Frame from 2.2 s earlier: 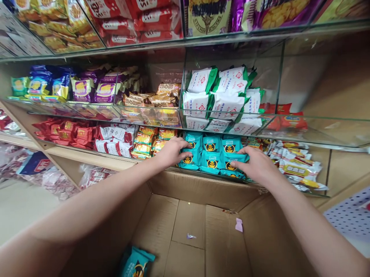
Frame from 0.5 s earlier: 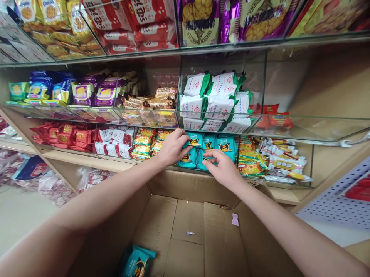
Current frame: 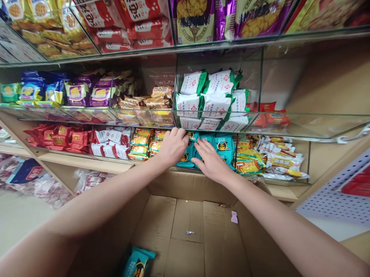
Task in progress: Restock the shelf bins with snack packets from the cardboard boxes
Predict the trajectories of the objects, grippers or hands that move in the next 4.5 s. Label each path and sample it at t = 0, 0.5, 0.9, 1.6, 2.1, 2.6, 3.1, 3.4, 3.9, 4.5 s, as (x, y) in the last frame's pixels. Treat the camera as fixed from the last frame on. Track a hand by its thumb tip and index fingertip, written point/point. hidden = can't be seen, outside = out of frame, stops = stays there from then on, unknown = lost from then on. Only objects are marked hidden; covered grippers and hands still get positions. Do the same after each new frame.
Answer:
teal snack packet: (139, 264) (139, 264) (139, 264) (139, 264) (139, 264) (168, 207) (192, 158) (198, 156) (195, 163) (190, 156)
left hand: (186, 142)/(189, 139) (201, 147)/(197, 133) (203, 142)/(196, 133) (201, 163)/(200, 160) outside/(146, 260) unknown
right hand: (193, 159)/(192, 145) (201, 159)/(199, 147) (205, 162)/(207, 150) (207, 163)/(214, 147) (196, 171)/(198, 162) (198, 171)/(196, 165) (202, 153)/(201, 151) (206, 150)/(207, 155) (204, 150)/(205, 160) (200, 159)/(206, 147)

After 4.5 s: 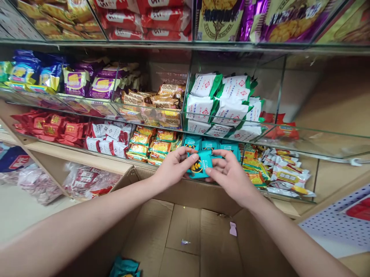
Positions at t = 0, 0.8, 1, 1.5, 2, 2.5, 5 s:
teal snack packet: (199, 165) (238, 158) (238, 159) (218, 161) hidden hidden (210, 149)
teal snack packet: (125, 269) (125, 269) (125, 269) (125, 269) hidden hidden (145, 273)
left hand: (200, 156)/(198, 154) (208, 160)/(210, 157) (213, 166)/(214, 162) (215, 169)/(220, 153) (229, 148)/(222, 141) (233, 141)/(229, 140) outside/(159, 269)
right hand: (208, 168)/(213, 154) (247, 156)/(240, 150) (247, 155)/(240, 150) (226, 159)/(229, 155) (211, 179)/(211, 177) (210, 187)/(212, 184) (204, 198)/(200, 186)

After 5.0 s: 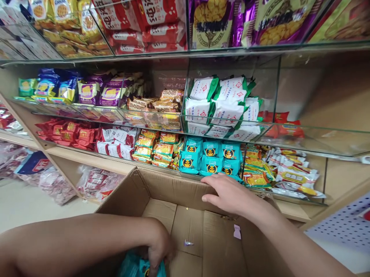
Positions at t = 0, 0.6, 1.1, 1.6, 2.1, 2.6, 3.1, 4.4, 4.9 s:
teal snack packet: (150, 269) (194, 188) (193, 184) (198, 187) (192, 173) (230, 164) (231, 169) stops
left hand: outside/(162, 266) (196, 182)/(191, 179) (198, 189)/(196, 173) (199, 187)/(195, 175) (195, 178)/(185, 167) (192, 183)/(196, 179) (194, 192)/(201, 190) (194, 206)/(205, 210) unknown
right hand: (204, 197)/(201, 186) (197, 181)/(199, 178) (199, 174)/(202, 172) (203, 171)/(205, 169) (198, 179)/(199, 170) (242, 161)/(234, 154) (230, 165)/(228, 158) (232, 166)/(233, 159) (230, 164)/(232, 154)

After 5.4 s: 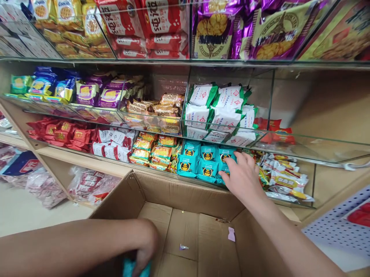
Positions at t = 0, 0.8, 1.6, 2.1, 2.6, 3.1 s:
teal snack packet: (136, 269) (185, 184) (199, 173) (216, 173) (211, 161) (210, 153)
left hand: outside/(160, 258) (191, 178)/(196, 186) (199, 175)/(193, 156) (209, 175)/(208, 160) (204, 162)/(207, 151) (203, 165)/(201, 162)
right hand: (224, 169)/(225, 161) (196, 192)/(194, 183) (208, 180)/(207, 157) (228, 185)/(233, 160) (230, 172)/(226, 165) (229, 174)/(226, 166)

